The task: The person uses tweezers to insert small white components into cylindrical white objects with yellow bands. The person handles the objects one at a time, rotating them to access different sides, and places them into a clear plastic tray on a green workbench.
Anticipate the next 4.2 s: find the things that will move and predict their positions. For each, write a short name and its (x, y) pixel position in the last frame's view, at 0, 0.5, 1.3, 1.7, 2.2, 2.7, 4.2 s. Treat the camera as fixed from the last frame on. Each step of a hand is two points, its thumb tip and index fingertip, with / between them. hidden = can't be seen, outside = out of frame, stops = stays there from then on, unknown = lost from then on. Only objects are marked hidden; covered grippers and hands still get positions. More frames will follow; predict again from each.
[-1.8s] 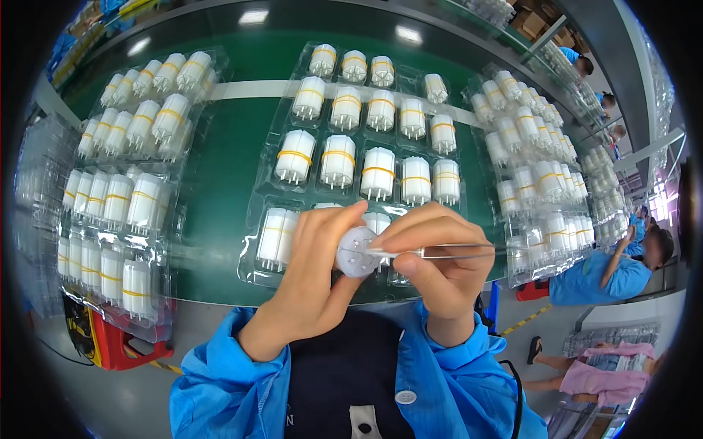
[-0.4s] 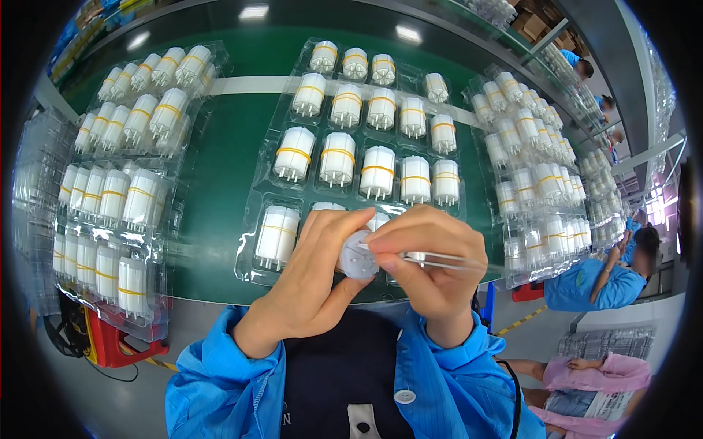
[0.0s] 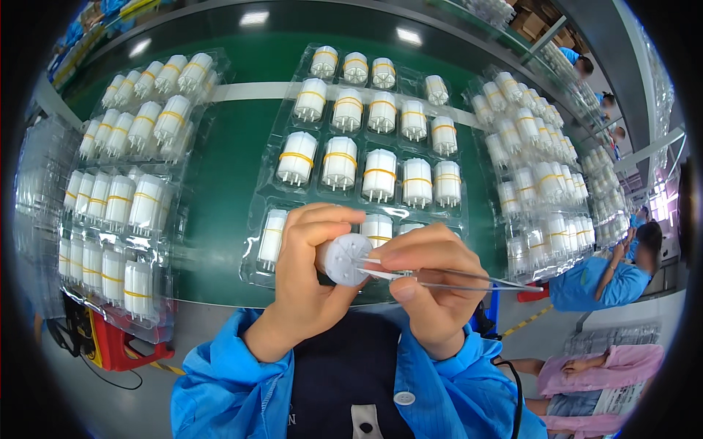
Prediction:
metal tweezers with white tips: (448, 279) (437, 268) (438, 261) (435, 265) (426, 283) (439, 262) (447, 289)
right hand: (379, 286)/(384, 256) (373, 266)/(375, 250) (380, 261)/(382, 247) (373, 266)/(375, 249) (363, 273)/(364, 257) (381, 265)/(380, 248) (386, 292)/(388, 268)

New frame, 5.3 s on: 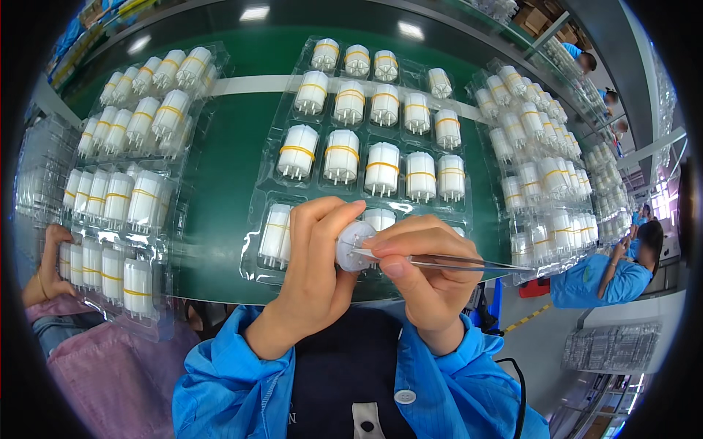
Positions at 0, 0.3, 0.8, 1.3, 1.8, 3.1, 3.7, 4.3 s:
metal tweezers with white tips: (443, 261) (426, 273) (455, 251) (452, 261) (450, 259) (441, 253) stops
left hand: (350, 252)/(362, 204) (350, 255)/(363, 203) (362, 264)/(374, 212) (366, 270)/(377, 216) (364, 270)/(377, 220) (355, 257)/(356, 206) (354, 260)/(358, 205) (355, 258)/(361, 205)
right hand: (377, 261)/(380, 244) (368, 264)/(368, 250) (400, 256)/(401, 238) (386, 267)/(389, 250) (386, 256)/(386, 247) (381, 257)/(383, 236) stops

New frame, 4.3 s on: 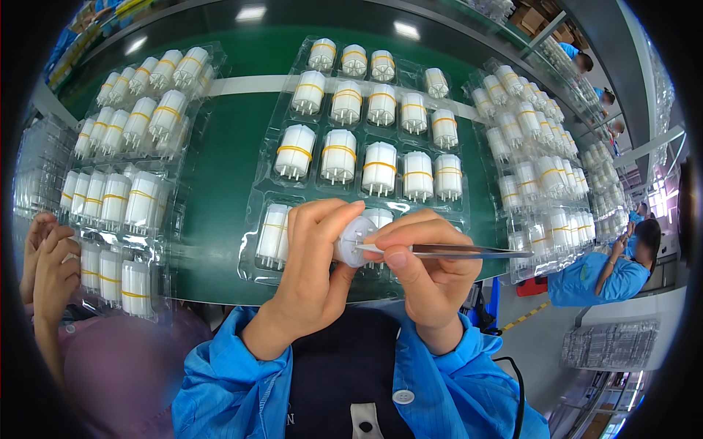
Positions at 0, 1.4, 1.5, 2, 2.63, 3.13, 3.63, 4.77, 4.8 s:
metal tweezers with white tips: (442, 251) (455, 250) (455, 249) (455, 251) (438, 244) (529, 258) (549, 397) (488, 245) (490, 242)
white cylinder with yellow band: (355, 241) (359, 252) (359, 252) (360, 253) (361, 255) (357, 253) (431, 210) hidden hidden
white cylinder with yellow band: (436, 82) (436, 82) (436, 82) (436, 82) (436, 82) (436, 82) (436, 82) (467, 87) (475, 85)
left hand: (353, 258)/(359, 205) (361, 279)/(371, 212) (362, 279)/(372, 212) (361, 280)/(373, 216) (359, 282)/(374, 218) (366, 284)/(366, 207) (412, 250)/(400, 151) (460, 102)/(466, 61) (465, 101)/(470, 57)
right hand: (380, 255)/(382, 241) (393, 260)/(394, 242) (392, 260)/(393, 243) (387, 261)/(390, 246) (387, 249)/(387, 239) (484, 276)/(514, 223) (526, 377)/(553, 349) (454, 219)/(470, 204) (455, 219)/(470, 204)

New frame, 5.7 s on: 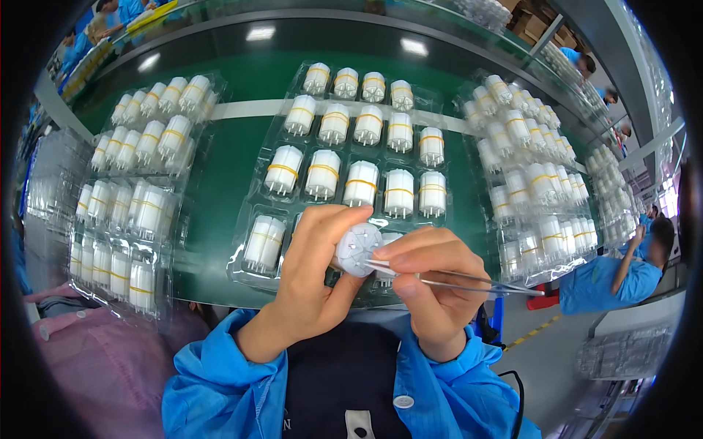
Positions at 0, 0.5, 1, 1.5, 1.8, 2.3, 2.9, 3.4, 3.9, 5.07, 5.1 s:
metal tweezers with white tips: (453, 281) (426, 262) (425, 258) (424, 252) (426, 255) (428, 260) (423, 258) (424, 262) (437, 263) (414, 257) (414, 257)
white cylinder with yellow band: (357, 249) (349, 246) (344, 246) (343, 246) (343, 247) (343, 252) (341, 262) (342, 266) (341, 259) (332, 254) (332, 254)
left hand: (364, 263)/(368, 209) (352, 261)/(358, 205) (350, 261)/(351, 205) (350, 261)/(352, 205) (347, 267)/(353, 206) (344, 274)/(357, 208) (359, 281)/(362, 218) (343, 287)/(362, 223) (337, 272)/(356, 224) (331, 259)/(341, 217) (331, 259)/(341, 217)
right hand: (386, 280)/(396, 261) (375, 265)/(380, 248) (373, 262)/(375, 245) (372, 259)/(374, 245) (371, 261)/(373, 247) (368, 270)/(371, 251) (365, 266)/(366, 252) (364, 272)/(364, 258) (383, 273)/(388, 244) (367, 259)/(365, 243) (367, 259)/(366, 243)

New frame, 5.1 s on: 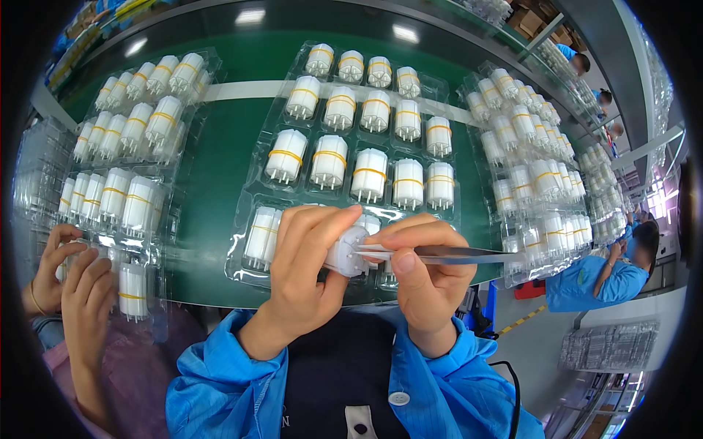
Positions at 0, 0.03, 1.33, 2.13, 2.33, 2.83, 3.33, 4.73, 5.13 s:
metal tweezers with white tips: (439, 255) (439, 254) (444, 253) (437, 255) (443, 268) (443, 259) (432, 264) (431, 261) (421, 263)
left hand: (341, 253)/(357, 211) (341, 254)/(357, 210) (346, 262)/(361, 210) (343, 265)/(360, 217) (341, 263)/(361, 216) (352, 262)/(343, 212) (354, 258)/(352, 209) (348, 261)/(357, 206) (352, 257)/(356, 201)
right hand: (389, 257)/(387, 240) (389, 257)/(388, 240) (389, 257)/(392, 237) (383, 255)/(383, 241) (376, 258)/(375, 243) (382, 265)/(385, 238) (371, 261)/(375, 241) (373, 262)/(373, 249) (367, 259)/(369, 248)

